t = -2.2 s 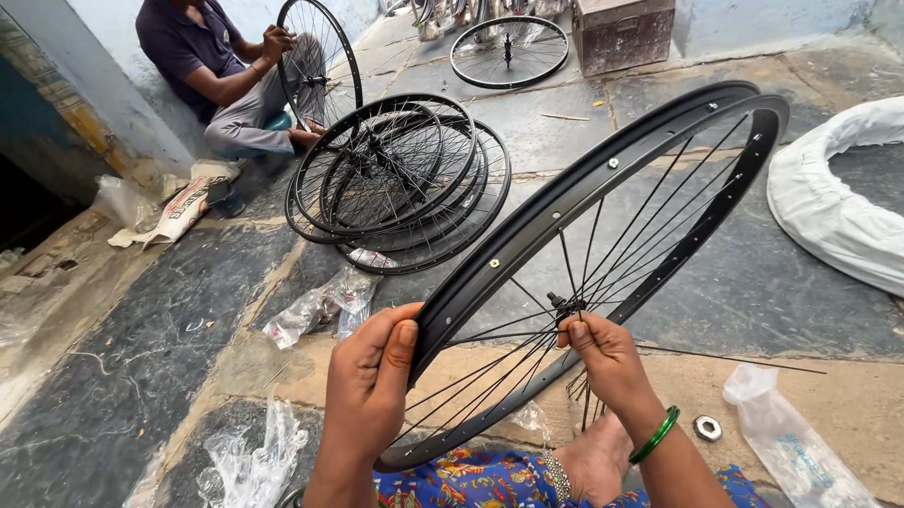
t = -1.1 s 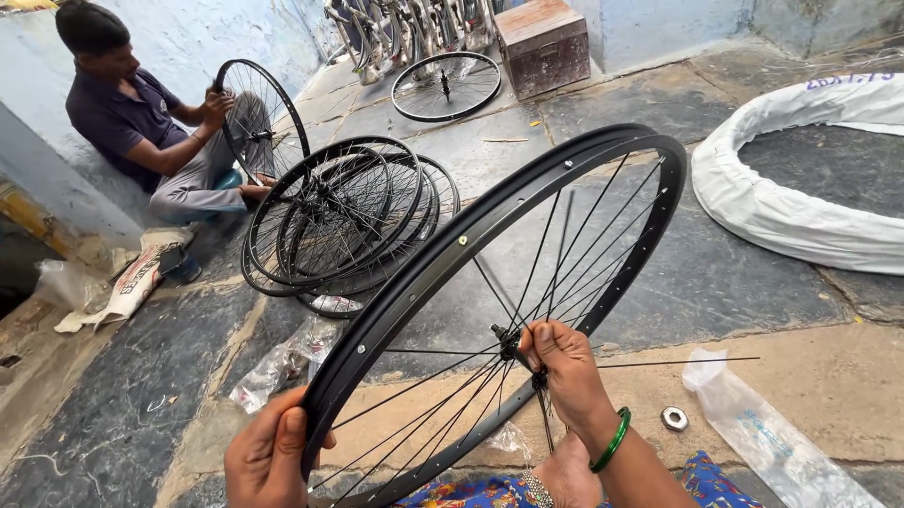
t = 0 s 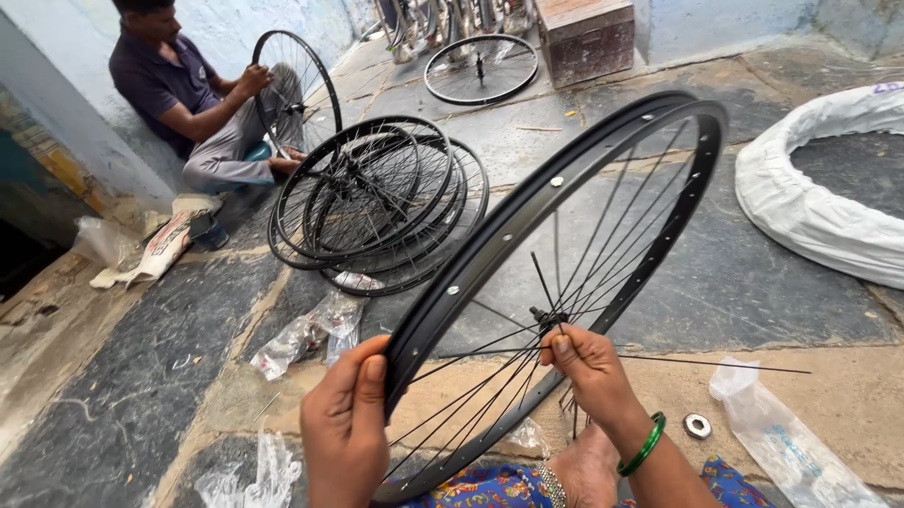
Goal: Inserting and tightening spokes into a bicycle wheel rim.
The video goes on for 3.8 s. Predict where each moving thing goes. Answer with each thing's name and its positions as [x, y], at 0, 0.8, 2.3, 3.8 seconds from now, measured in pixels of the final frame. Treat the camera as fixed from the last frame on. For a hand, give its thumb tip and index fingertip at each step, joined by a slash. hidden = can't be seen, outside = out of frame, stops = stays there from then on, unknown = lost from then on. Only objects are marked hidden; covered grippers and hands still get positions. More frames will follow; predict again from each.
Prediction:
black spoked bicycle wheel: [551, 303] [547, 305] [538, 308] [498, 304]
left hand: [377, 359]/[389, 344] [392, 357]/[407, 340] [381, 391]/[392, 367] [410, 372]/[435, 331]
right hand: [554, 340]/[541, 355] [558, 339]/[543, 350] [556, 346]/[543, 352] [526, 336]/[518, 334]

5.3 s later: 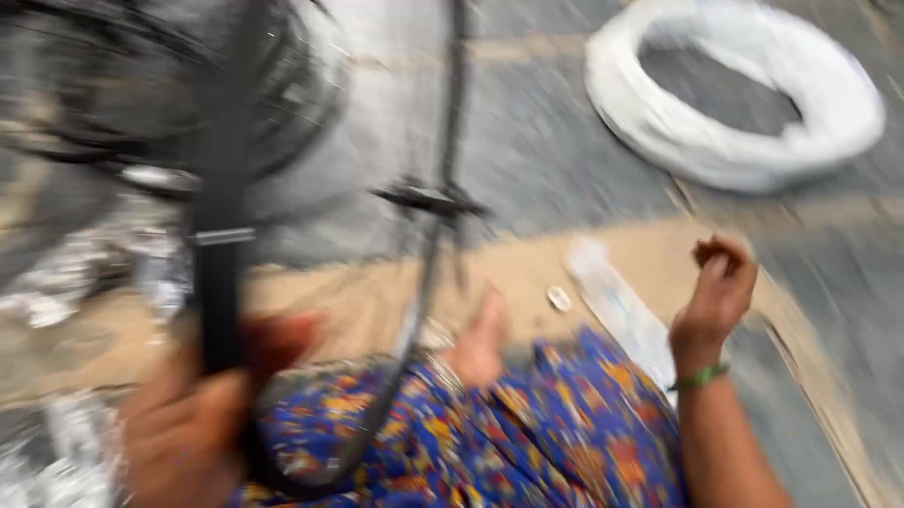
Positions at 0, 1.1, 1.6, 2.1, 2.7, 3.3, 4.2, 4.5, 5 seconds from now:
black spoked bicycle wheel: [346, 198] [285, 237] [236, 264] [205, 265] [219, 232] [275, 218] [334, 206] [324, 173] [357, 148]
left hand: [242, 375]/[269, 325] [275, 320]/[304, 263] [279, 332]/[315, 288] [274, 341]/[313, 306] [285, 338]/[295, 329] [302, 323]/[313, 334] [264, 290]/[256, 264] [268, 267]/[258, 230] [259, 241]/[257, 211]
right hand: [703, 263]/[700, 249] [607, 278]/[595, 268] [240, 353]/[190, 359] [204, 357]/[154, 327] [215, 405]/[166, 384] [199, 404]/[173, 379] [307, 277]/[271, 260] [304, 181]/[233, 189] [264, 163]/[288, 210]

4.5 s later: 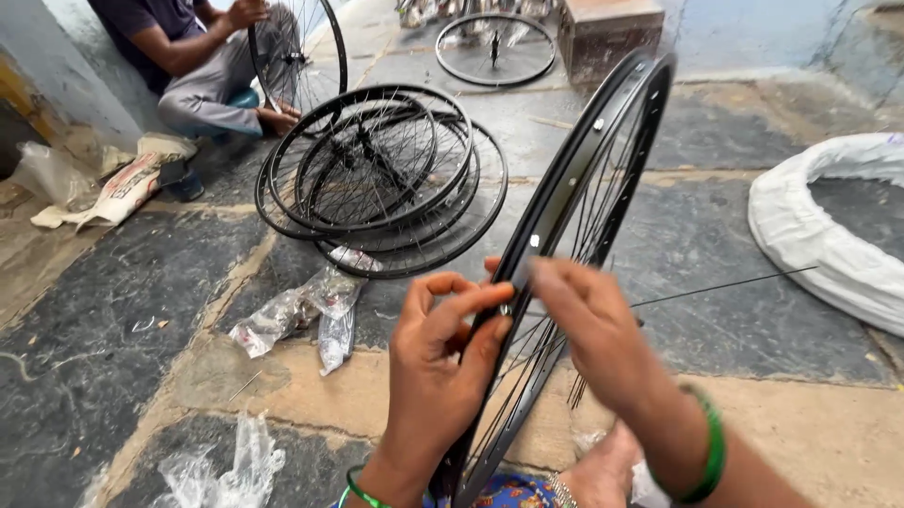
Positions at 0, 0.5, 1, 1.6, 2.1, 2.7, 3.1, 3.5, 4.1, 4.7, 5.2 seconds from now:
black spoked bicycle wheel: [554, 268] [574, 254] [592, 252] [595, 269] [590, 269] [593, 268] [586, 268] [582, 271] [589, 272] stops
small silver spoke nipple: [504, 309] [502, 299] [500, 289] [501, 293] [500, 294] [499, 296] [499, 297] [495, 295] [488, 291] hidden hidden
left hand: [497, 320]/[500, 294] [495, 301]/[500, 282] [496, 295]/[499, 273] [497, 296]/[498, 276] [494, 298]/[496, 285] [499, 303]/[494, 288] [495, 304]/[498, 283] [488, 301]/[492, 283] [483, 296]/[483, 273] [489, 294]/[483, 276] [502, 295]/[495, 280]
right hand: [544, 271]/[494, 266] [512, 253]/[513, 285] [515, 251]/[507, 289] [518, 255]/[505, 286] [544, 290]/[512, 287] [520, 302]/[525, 293] [539, 245]/[494, 258] [513, 248]/[486, 271] [513, 245]/[502, 285] [514, 245]/[507, 287] [523, 246]/[510, 284]

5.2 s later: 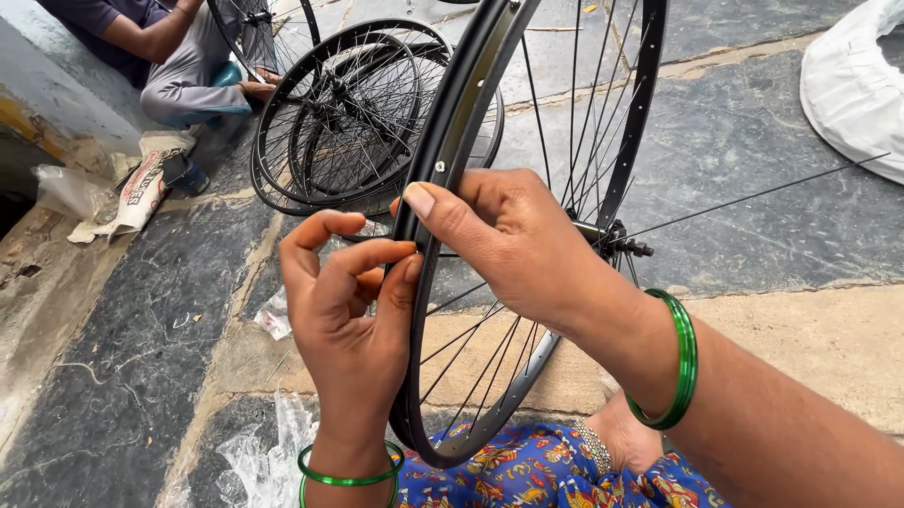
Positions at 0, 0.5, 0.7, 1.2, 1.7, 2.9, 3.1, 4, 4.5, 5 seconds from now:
black spoked bicycle wheel: [530, 212] [535, 210] [530, 212] [531, 211] [521, 217] [467, 236] [503, 250] [548, 214] [553, 208] [518, 227]
long clear plastic bag: hidden hidden hidden hidden hidden [611, 482] [611, 482] [847, 415] outside [736, 465]
left hand: [414, 260]/[402, 243] [412, 260]/[404, 241] [405, 266]/[409, 245] [405, 262]/[403, 233] [414, 260]/[413, 229] [435, 368]/[463, 336] [449, 356]/[476, 328] [683, 347]/[680, 332] [690, 386]/[676, 332] [645, 381]/[655, 354]
right hand: [418, 197]/[426, 243] [419, 196]/[419, 241] [417, 197]/[422, 245] [417, 195]/[423, 242] [429, 190]/[407, 215] [476, 143]/[453, 170] [876, 199]/[781, 195] [856, 420]/[880, 405] outside [885, 501]/outside

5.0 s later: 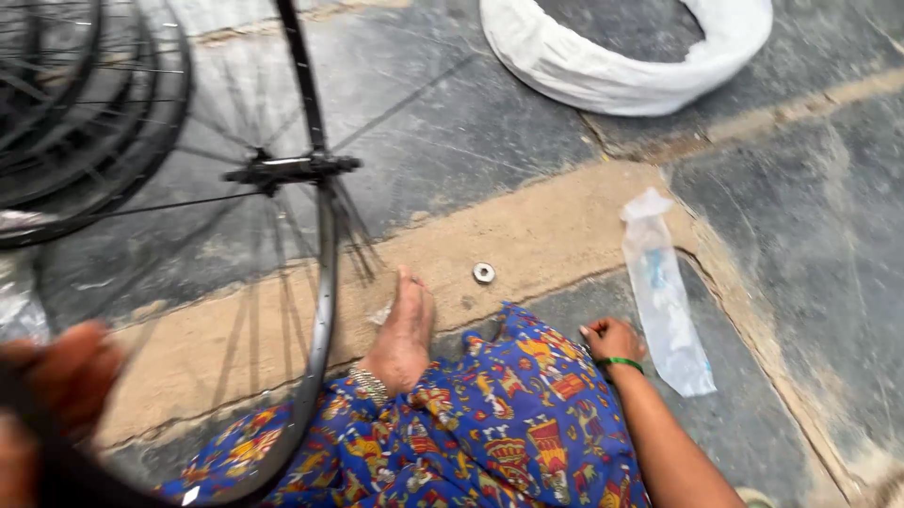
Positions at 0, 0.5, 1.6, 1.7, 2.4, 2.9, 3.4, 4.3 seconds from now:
black spoked bicycle wheel: [212, 190] [83, 251] outside outside outside [81, 235] [96, 204] [113, 209]
left hand: [397, 311]/[405, 284] [111, 434]/[134, 352] [61, 469]/[103, 432] [70, 466]/[104, 435] outside [21, 386]/outside [42, 371]/[25, 348] [43, 384]/[35, 359]
right hand: [581, 330]/[592, 333] [502, 298]/[485, 279] outside outside outside [67, 361]/[25, 350] [36, 347]/[60, 341] [27, 361]/[20, 330]

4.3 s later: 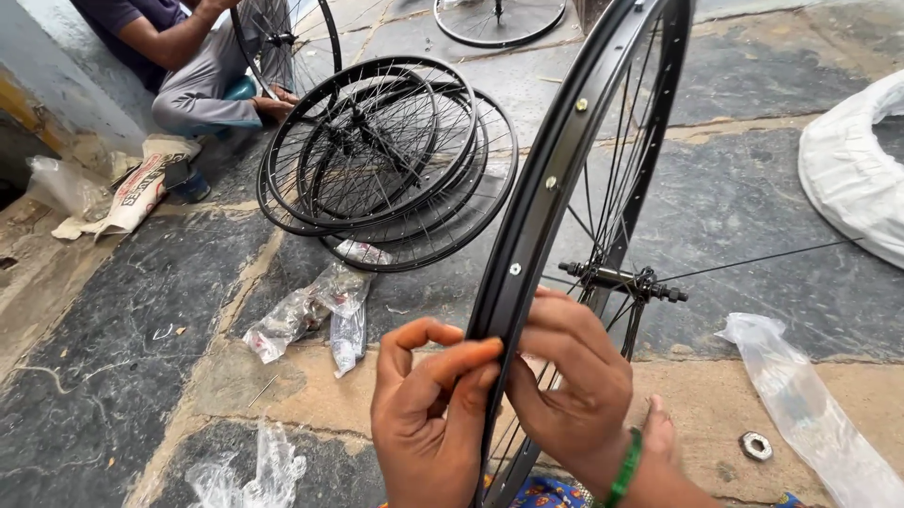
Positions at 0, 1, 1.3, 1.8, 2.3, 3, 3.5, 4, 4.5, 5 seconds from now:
black spoked bicycle wheel: [582, 268] [584, 259] [563, 262] [586, 259] [591, 268] [598, 271] [594, 274] [586, 269] [588, 275] [596, 277]
round metal spoke wrench: [756, 446] [756, 446] [782, 452] [756, 446] [606, 355] [538, 327] [528, 353] [522, 350] [533, 346] [549, 348]
left hand: [489, 366]/[489, 347] [483, 385]/[439, 338] [457, 378]/[423, 339] [485, 362]/[461, 331] [496, 378]/[473, 338] [506, 384]/[484, 344] [505, 391]/[481, 351] [502, 392]/[474, 345] [510, 399]/[487, 349] [517, 405]/[491, 349]
right hand: [496, 349]/[509, 329] [579, 371]/[591, 344] [785, 448]/[797, 438] [742, 459]/[761, 437] [608, 400]/[595, 321] [550, 338]/[504, 310] [538, 380]/[523, 335] [497, 356]/[499, 323] [497, 343]/[517, 317] [523, 372]/[548, 346]

